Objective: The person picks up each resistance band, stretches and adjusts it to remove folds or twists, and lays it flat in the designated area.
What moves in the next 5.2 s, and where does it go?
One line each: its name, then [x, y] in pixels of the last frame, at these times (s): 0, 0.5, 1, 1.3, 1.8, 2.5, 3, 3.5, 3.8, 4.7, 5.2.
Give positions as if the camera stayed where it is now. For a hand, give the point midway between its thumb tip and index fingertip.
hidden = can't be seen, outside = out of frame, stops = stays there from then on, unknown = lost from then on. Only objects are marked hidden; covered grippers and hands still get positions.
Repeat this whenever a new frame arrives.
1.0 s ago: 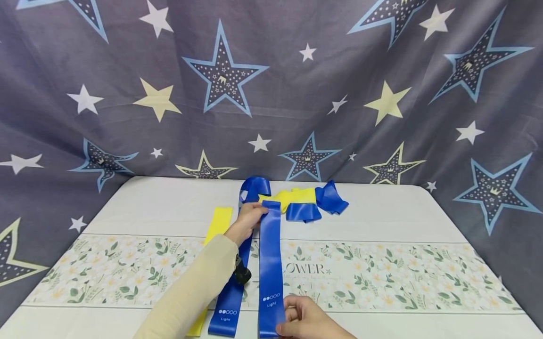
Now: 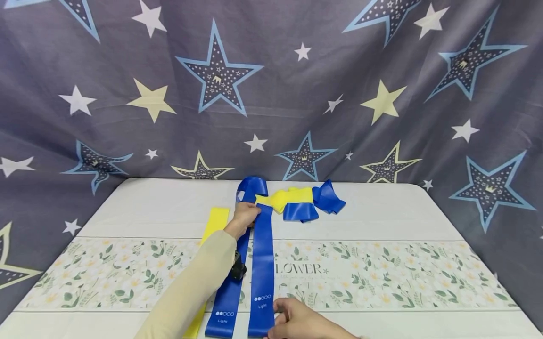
blue resistance band: [263, 268] [270, 258] stops
yellow resistance band: [285, 197] [285, 197] [287, 197] [286, 196] [285, 196] [285, 195] [286, 196] [288, 195] [289, 195] [300, 194] [307, 196]
left hand: [255, 210] [255, 203] [257, 198] [256, 199] [247, 203] [248, 201] [249, 201] [259, 189] [263, 188] [286, 195] [296, 197]
right hand: [264, 326] [283, 303] [296, 264] [300, 236] [300, 218] [292, 222] [284, 226] [277, 229] [277, 226] [286, 214] [298, 209]

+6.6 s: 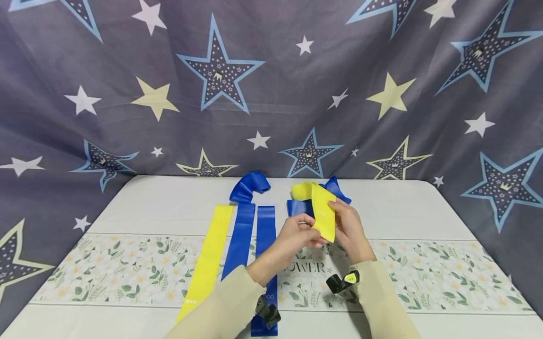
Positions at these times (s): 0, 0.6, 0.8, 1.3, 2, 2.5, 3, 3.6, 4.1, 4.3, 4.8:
yellow resistance band: [322, 203] [325, 208] [326, 209] [326, 214] [320, 229] [315, 241] [308, 246] [297, 250] [284, 256] stops
left hand: [314, 230] [318, 239] [319, 241] [318, 249] [312, 270] [304, 290] [296, 300] [295, 304] stops
right hand: [322, 198] [324, 195] [325, 195] [325, 189] [320, 190] [314, 191] [309, 190] [296, 193] [279, 198] [274, 200] [280, 200]

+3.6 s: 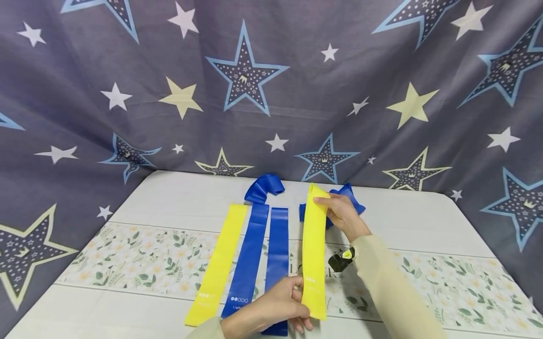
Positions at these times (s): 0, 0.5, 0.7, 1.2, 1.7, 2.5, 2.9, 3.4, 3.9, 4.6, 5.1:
yellow resistance band: [315, 250] [301, 256] [296, 256] [300, 257] [312, 259] [308, 266] stops
blue resistance band: [303, 213] [303, 213] [303, 213] [303, 213] [303, 213] [303, 213] [322, 200] [341, 198] [349, 194] [346, 196] [350, 192]
left hand: [307, 306] [303, 304] [300, 304] [302, 304] [311, 311] [303, 317] [298, 299] [305, 274] [314, 251] [325, 230] [331, 201]
right hand: [311, 196] [293, 201] [288, 203] [294, 203] [309, 205] [302, 208] [314, 200] [338, 197] [346, 202] [347, 188] [345, 180]

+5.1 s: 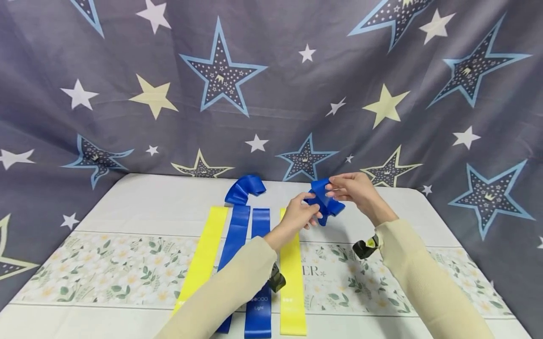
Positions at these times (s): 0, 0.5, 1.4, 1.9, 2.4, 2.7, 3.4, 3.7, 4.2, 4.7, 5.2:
blue resistance band: [322, 200] [317, 200] [322, 189] [321, 189] [320, 196] [321, 198] [317, 192] [318, 193] [318, 193] [312, 197] [320, 216]
left hand: [311, 200] [311, 185] [322, 153] [324, 145] [318, 145] [316, 146] [320, 145] [321, 145] [322, 148] [306, 150] [289, 168]
right hand: [324, 180] [322, 180] [322, 190] [316, 201] [324, 197] [318, 196] [318, 204] [312, 213] [307, 219] [317, 222] [346, 193]

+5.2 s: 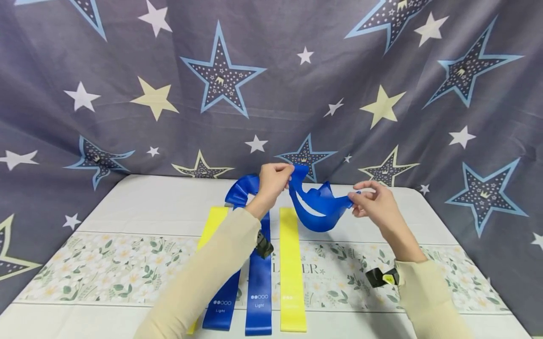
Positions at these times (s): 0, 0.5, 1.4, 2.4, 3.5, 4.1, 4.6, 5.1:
blue resistance band: [319, 213] [321, 209] [324, 200] [333, 200] [320, 245] [315, 256] [316, 262] [318, 265]
left hand: [289, 168] [289, 199] [314, 212] [312, 240] [326, 300] [323, 312] [317, 317] [314, 311]
right hand: [344, 192] [343, 157] [329, 140] [345, 140] [311, 177] [304, 197] [303, 202] [321, 195]

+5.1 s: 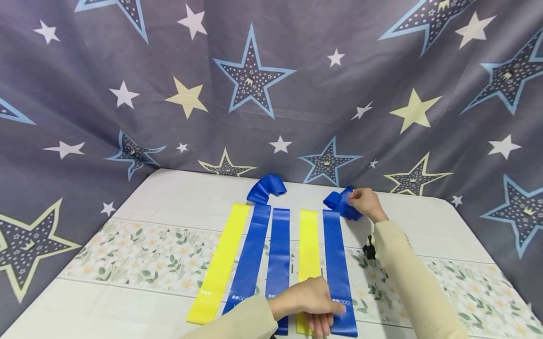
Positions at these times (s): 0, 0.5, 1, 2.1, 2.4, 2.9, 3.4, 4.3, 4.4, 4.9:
blue resistance band: [342, 202] [343, 201] [348, 199] [369, 197] [373, 195] hidden [369, 213] [374, 206] [373, 206] [361, 219]
left hand: [332, 316] [331, 288] [330, 266] [335, 232] [330, 228] [340, 239] [346, 241] [337, 237] [335, 237] [322, 227]
right hand: [343, 200] [349, 210] [348, 203] [356, 176] [356, 174] [358, 172] [368, 178] [364, 186] [365, 187] [369, 212]

